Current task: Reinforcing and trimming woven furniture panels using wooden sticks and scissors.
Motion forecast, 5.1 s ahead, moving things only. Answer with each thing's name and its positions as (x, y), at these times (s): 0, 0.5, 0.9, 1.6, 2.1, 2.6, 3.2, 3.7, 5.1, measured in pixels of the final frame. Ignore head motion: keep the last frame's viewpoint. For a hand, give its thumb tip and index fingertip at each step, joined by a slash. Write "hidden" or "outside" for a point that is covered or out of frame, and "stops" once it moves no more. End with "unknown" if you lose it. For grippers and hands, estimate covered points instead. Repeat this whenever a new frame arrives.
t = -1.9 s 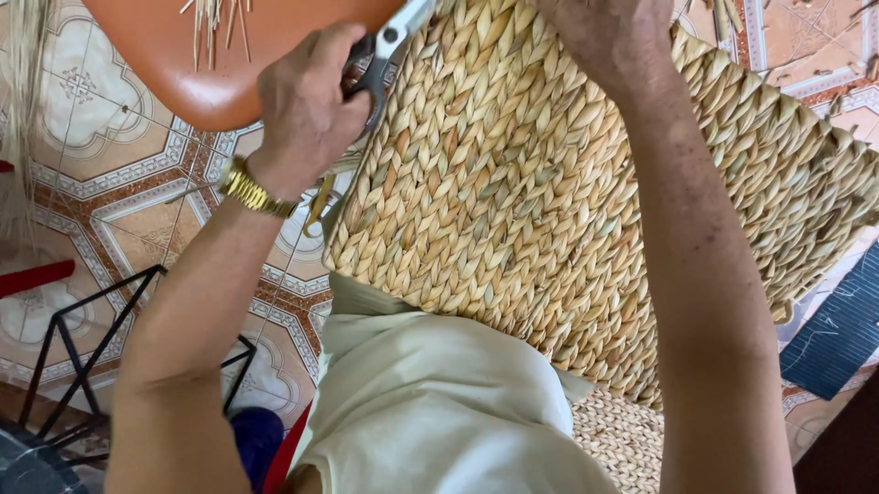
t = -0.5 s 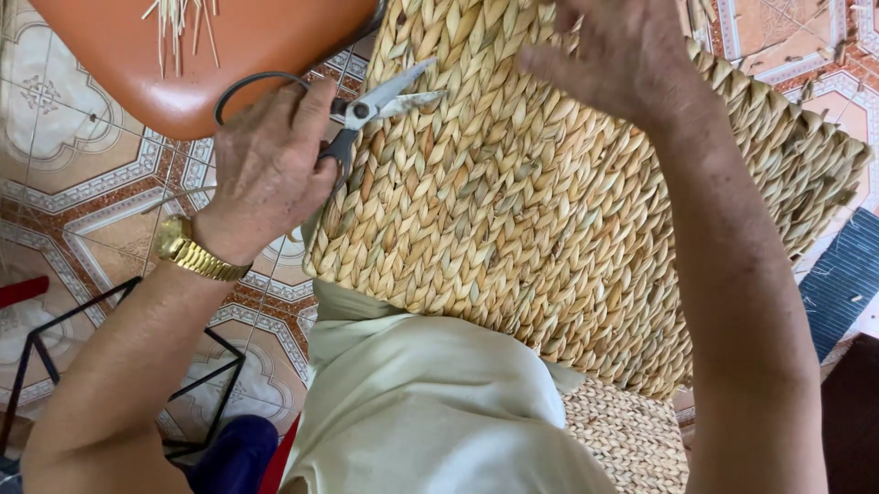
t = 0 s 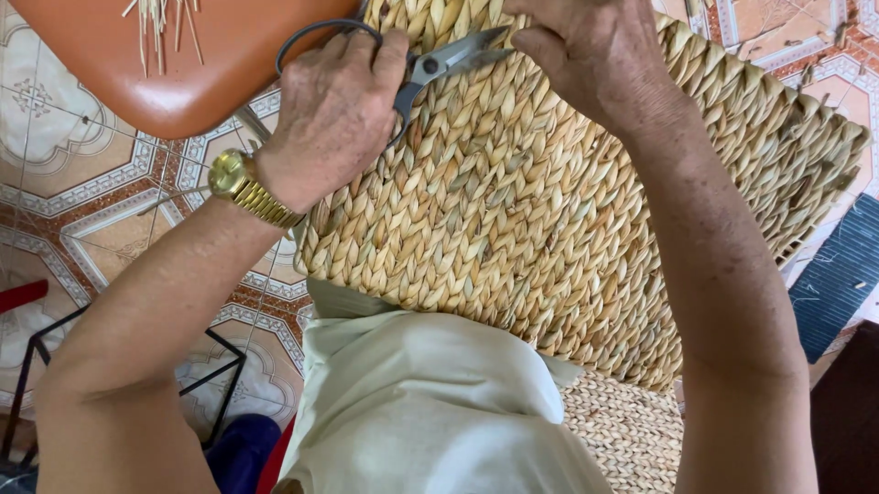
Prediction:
woven water hyacinth panel: (563, 178) (563, 178) (532, 226) (535, 185) (612, 159) (625, 140) (588, 154) (553, 131) (561, 187)
black-handled scissors: (429, 66) (371, 143) (366, 136) (249, 96) (262, 111) (280, 115) (221, 90) (500, 174) (768, 240)
left hand: (382, 69)/(388, 35) (327, 159)/(340, 111) (334, 153)/(332, 131) (289, 141)/(268, 96) (286, 102)/(269, 70) (298, 90)/(287, 47) (264, 82)/(254, 70) (467, 168)/(472, 139) (749, 208)/(794, 197)
right hand: (525, 38)/(535, 42) (522, 103)/(518, 86) (733, 175)/(761, 144) (824, 286)/(770, 265) outside/(851, 291) outside outside/(872, 299) (836, 287)/(807, 279) (864, 307)/(824, 264)

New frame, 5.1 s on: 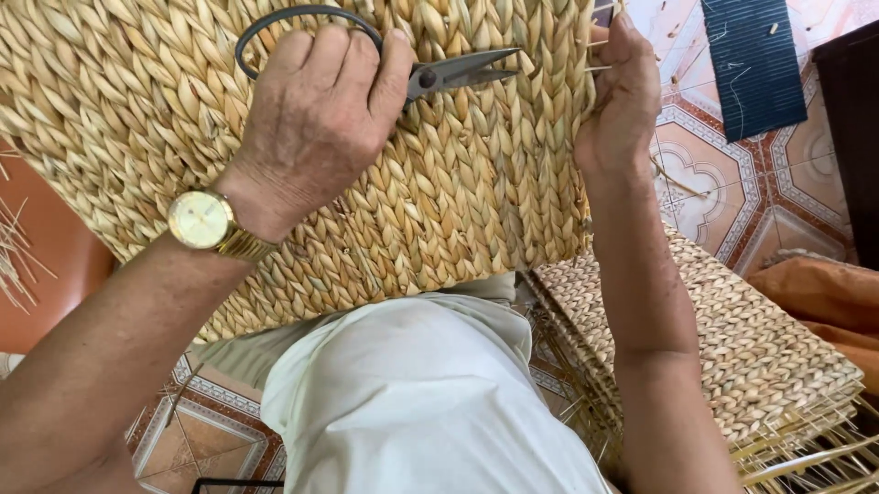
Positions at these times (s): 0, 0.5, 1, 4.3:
woven water hyacinth panel: (371, 151) (373, 155) (368, 157) (424, 72)
black-handled scissors: (426, 78) (442, 61) (407, 79) hidden
left hand: (385, 70)/(392, 32) (392, 46)/(405, 16) (366, 72)/(371, 33) unknown
right hand: (633, 35)/(583, 28) (640, 42)/(589, 21) (632, 45)/(582, 33) (763, 207)/(751, 162)

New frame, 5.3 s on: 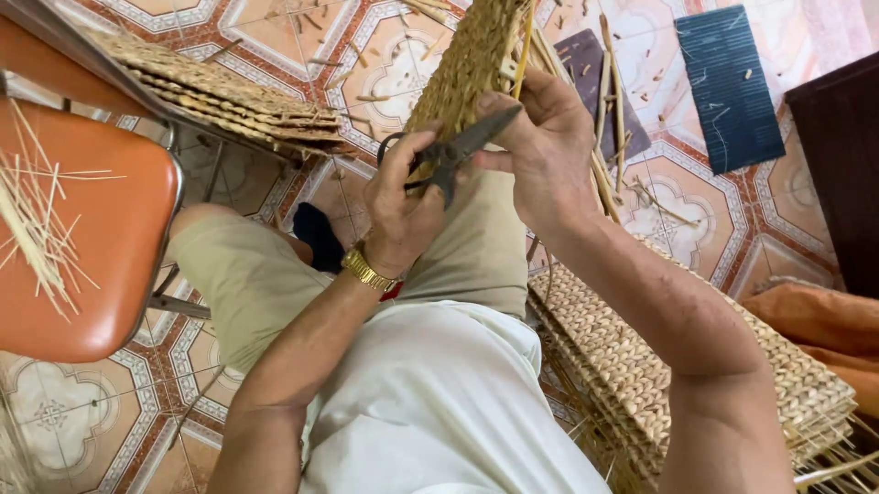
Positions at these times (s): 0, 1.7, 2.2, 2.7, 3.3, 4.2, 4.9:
woven water hyacinth panel: (474, 62) (347, 112) (338, 142) (334, 158) (353, 147) stops
black-handled scissors: (450, 154) hidden (215, 298) (217, 325) (270, 308) (275, 296) (277, 285)
left hand: (447, 177)/(435, 140) (15, 62)/outside (241, 298)/(198, 293) (233, 356)/(239, 341) (258, 341)/(281, 332) (263, 324)/(286, 315) (266, 310)/(289, 300)

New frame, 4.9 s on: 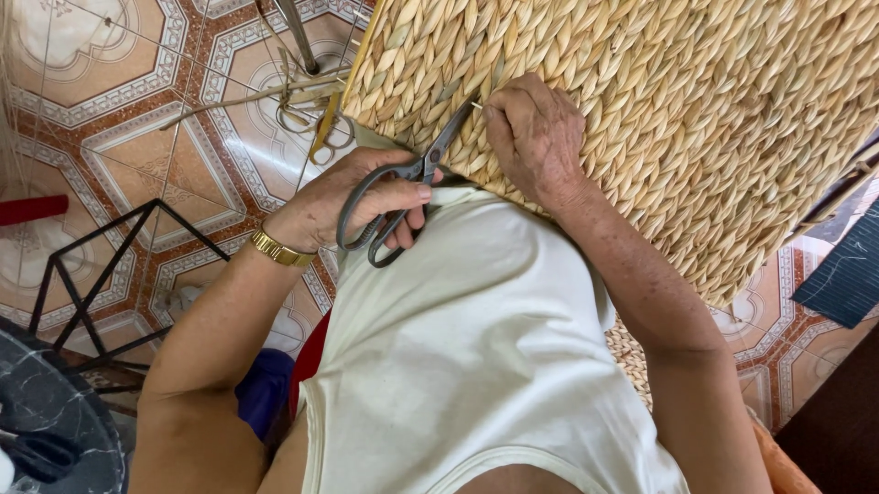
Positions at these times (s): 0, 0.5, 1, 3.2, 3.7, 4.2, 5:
woven water hyacinth panel: (625, 96) (625, 96) hidden (655, 113) (639, 51) outside (672, 31)
black-handled scissors: (431, 158) (404, 169) (279, 109) outside stops
left hand: (427, 188)/(436, 186) (406, 221)/(415, 198) (335, 135)/(311, 104) outside unknown
right hand: (492, 106)/(497, 108) (528, 94)/(528, 105) unknown

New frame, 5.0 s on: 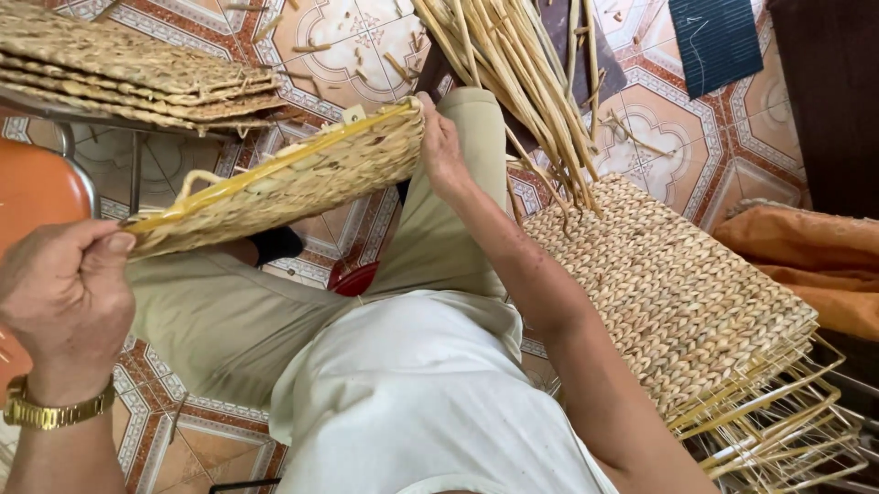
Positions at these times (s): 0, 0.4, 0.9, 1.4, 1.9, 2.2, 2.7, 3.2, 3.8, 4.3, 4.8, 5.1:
woven water hyacinth panel: (282, 185) (269, 164) (241, 173) (250, 149) (245, 153) (231, 158) (180, 203) (180, 203) (180, 203) (173, 224) (185, 205) (194, 192)
flat dried water hyacinth strip: (573, 48) (573, 48) (573, 48) (573, 48) (566, 35) (547, 1) (588, 9) (403, 79) (6, 277) (44, 365) (244, 251) (289, 216)
left hand: (127, 236)/(117, 235) (72, 219)/(75, 205) (40, 227)/(40, 216) (79, 215)/(55, 200) (68, 193)/(39, 171) (61, 201)/(21, 178) (334, 227)/(312, 191) (371, 189)/(324, 118) (160, 224)/(201, 161) (61, 377)/(83, 356) (273, 227)/(283, 241) (317, 196)/(325, 208)
right hand: (428, 98)/(403, 120) (442, 76)/(408, 107) (451, 70)/(436, 78) (470, 90)/(478, 86) (549, 77)/(553, 70) (556, 55)/(549, 63) (587, 43)/(574, 46) (425, 169)/(416, 171) (424, 169)/(419, 123) (409, 69)/(396, 42) (393, 66)/(399, 65) (395, 64)/(403, 65)

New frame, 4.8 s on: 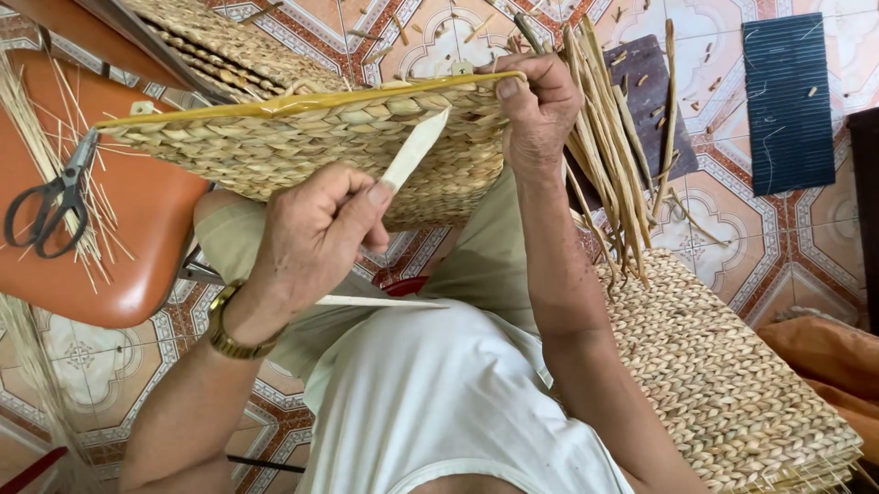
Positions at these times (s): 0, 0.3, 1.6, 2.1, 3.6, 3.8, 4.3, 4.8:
woven water hyacinth panel: (336, 144) (345, 135) (372, 111) (390, 104) (344, 120) (398, 134) (403, 121) (312, 109)
flat dried water hyacinth strip: (385, 189) (425, 171) (459, 196) (422, 177) (602, 224) (557, 2) outside (719, 54)
left hand: (382, 189)/(382, 205) (424, 172)/(424, 187) (496, 108)/(492, 132) (382, 206)/(388, 208) (581, 141)/(581, 119) outside (600, 29)/(579, 15) (521, 63)/(523, 56)
right hand: (507, 79)/(514, 79) (509, 78)/(516, 80) (541, 55)/(529, 66) (560, 50)/(539, 56) (520, 68)/(516, 60) (529, 92)/(521, 61) (522, 84)/(528, 46) (521, 77)/(533, 49)

